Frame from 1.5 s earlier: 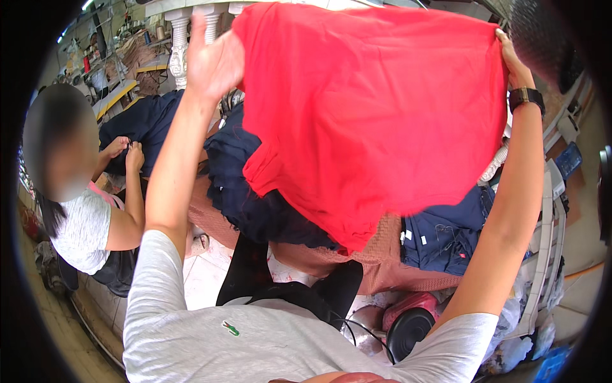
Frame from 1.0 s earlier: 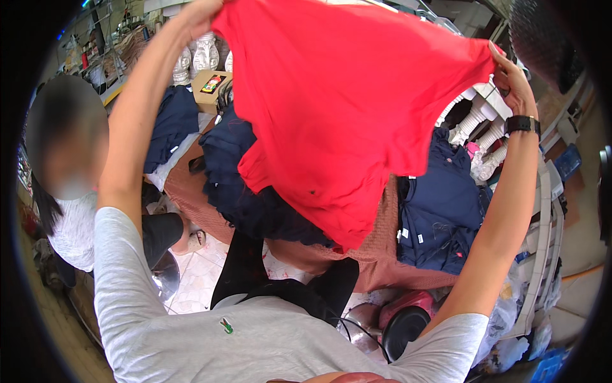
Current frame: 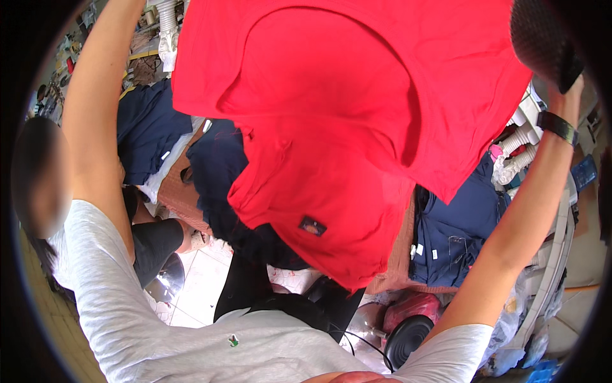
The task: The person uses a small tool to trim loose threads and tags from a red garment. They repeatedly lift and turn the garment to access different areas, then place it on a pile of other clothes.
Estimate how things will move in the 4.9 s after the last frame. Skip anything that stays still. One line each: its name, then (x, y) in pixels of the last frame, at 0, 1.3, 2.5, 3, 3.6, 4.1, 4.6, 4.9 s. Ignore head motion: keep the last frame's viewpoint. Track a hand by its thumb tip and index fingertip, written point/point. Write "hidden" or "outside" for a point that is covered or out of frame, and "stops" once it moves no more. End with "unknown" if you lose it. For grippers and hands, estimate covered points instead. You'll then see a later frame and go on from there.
red T-shirt: (349, 62) (367, 53) hidden hidden hidden hidden hidden hidden
dark thread snips: hidden (484, 75) outside outside hidden hidden hidden hidden

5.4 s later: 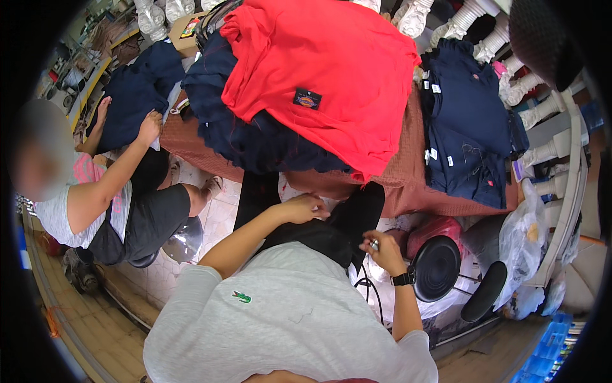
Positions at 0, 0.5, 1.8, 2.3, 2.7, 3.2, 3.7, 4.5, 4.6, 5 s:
red T-shirt with black label: (323, 75) (323, 64) (324, 62) (324, 64) (324, 66) (323, 64) (323, 69) (322, 66) stops
dark thread snips: (373, 245) (357, 132) (334, 154) (336, 157) (334, 153) (342, 164) (334, 156) (357, 156) (364, 152) (350, 157)
left hand: (327, 216)/(321, 213) (297, 117)/(290, 114) (319, 122)/(318, 120) (315, 137)/(316, 134) (315, 137)/(313, 135) (324, 124)/(329, 111) (320, 120)/(318, 116) (327, 134)/(314, 119) (335, 137)/(321, 120) (318, 122)/(315, 123)
right hand: (363, 243)/(367, 236) (342, 130)/(356, 122) (347, 128)/(321, 149) (347, 130)/(332, 158) (346, 126)/(335, 155) (358, 139)/(338, 169) (348, 134)/(319, 154) (372, 133)/(348, 157) (379, 132)/(353, 153) (360, 132)/(333, 155)

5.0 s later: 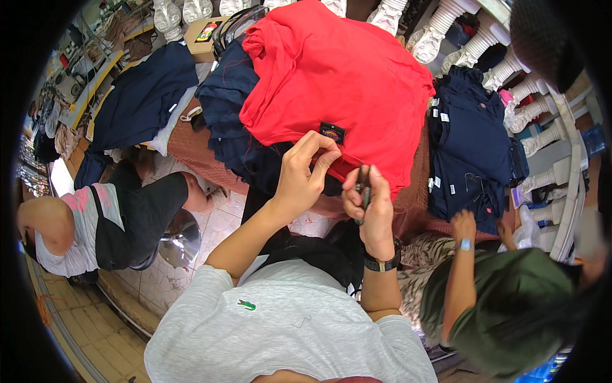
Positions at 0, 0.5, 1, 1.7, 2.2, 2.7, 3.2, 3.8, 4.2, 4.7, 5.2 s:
dark thread snips: (364, 190) (350, 180) (376, 183) (378, 185) (341, 180) (352, 195) (387, 189) (372, 161) (382, 174) (370, 173) (356, 164)
left hand: (336, 152)/(333, 153) (336, 158)/(335, 159) (340, 163)/(333, 159) (342, 160)/(332, 161) (327, 164)/(321, 165) (238, 151)/(243, 157) (201, 194)/(199, 196) (338, 156)/(331, 144) (341, 140)/(334, 139) (252, 125)/(251, 129) (309, 154)/(299, 124)
right hand: (376, 166)/(348, 186) (359, 157)/(343, 181) (391, 160)/(365, 184) (396, 164)/(362, 178) (348, 159)/(327, 182) (353, 172)/(339, 194) (359, 178)/(365, 179) (351, 163)/(362, 141) (353, 170)/(364, 157) (343, 157)/(352, 150) (335, 148)/(348, 134)

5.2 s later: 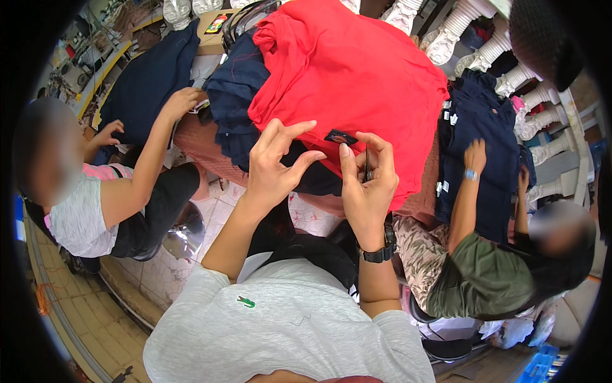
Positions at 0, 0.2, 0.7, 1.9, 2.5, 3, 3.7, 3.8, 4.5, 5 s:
red T-shirt with black label: (352, 90) (352, 86) (351, 85) (349, 92) (348, 91) (349, 89) (356, 67) (357, 66) (353, 74) (360, 78)
dark thread snips: (367, 168) (368, 167) (369, 162) (327, 171) (333, 188) (361, 162) (376, 92) (378, 85) (381, 103) (287, 98)
left hand: (319, 154)/(310, 123) (326, 150)/(321, 127) (326, 142)/(322, 129) (315, 147)/(310, 147) (289, 175)/(287, 167) (263, 118)/(261, 110) (278, 61)/(278, 20) (287, 60)/(284, 20) (318, 88)/(305, 79) (374, 201)/(380, 133)
right hand: (346, 150)/(360, 135) (350, 152)/(363, 137) (352, 148)/(354, 142) (336, 154)/(317, 175) (332, 167)/(324, 190) (338, 158)/(343, 148) (348, 72)/(343, 67) (343, 69)/(347, 60) (348, 90)/(349, 82) (302, 92)/(308, 84)

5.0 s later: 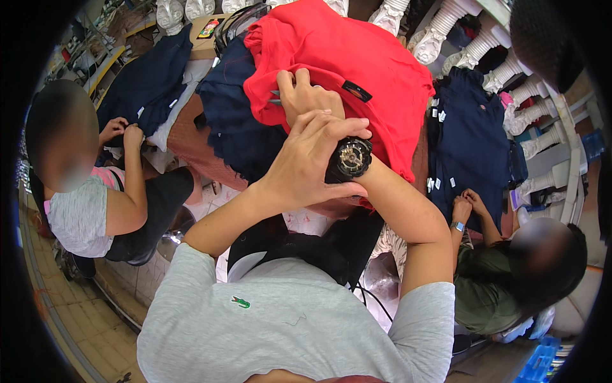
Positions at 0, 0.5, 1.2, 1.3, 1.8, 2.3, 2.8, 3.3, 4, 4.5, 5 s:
dark thread snips: (276, 98) (276, 97) (288, 101) (315, 115) (318, 123) (384, 136) (403, 138) (384, 154) (352, 139) (373, 141) (379, 135)
left hand: (362, 193)/(364, 125) (365, 194)/(364, 123) (340, 193)/(319, 138) (289, 152)/(268, 128) (281, 113)/(278, 95) (348, 108)/(348, 97) (357, 133)/(359, 104) (355, 116)/(352, 109) (344, 112)/(344, 116) (340, 111)/(339, 99) (338, 104)/(337, 103)
right hand: (291, 92)/(296, 84) (292, 93)/(297, 87) (302, 104)/(304, 91) (311, 115)/(316, 103) (295, 116)/(303, 99) (355, 119)/(362, 111) (375, 115)/(377, 115) (360, 132)/(365, 136) (360, 113)/(342, 138) (356, 124)/(365, 117) (356, 120)/(360, 115)

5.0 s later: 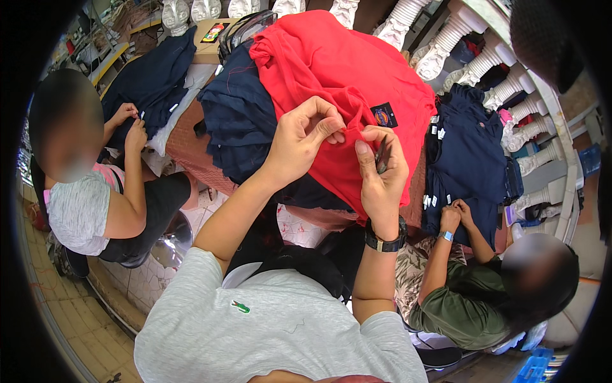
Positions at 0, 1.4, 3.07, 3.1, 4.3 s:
dark thread snips: (381, 158) (361, 165) stops
left hand: (342, 125)/(341, 124) (350, 131)/(344, 133) (352, 135)/(348, 136) stops
right hand: (358, 142)/(362, 136) (376, 144)/(347, 164) (374, 151)/(346, 165) (371, 150)/(344, 165) (369, 153)/(345, 165)

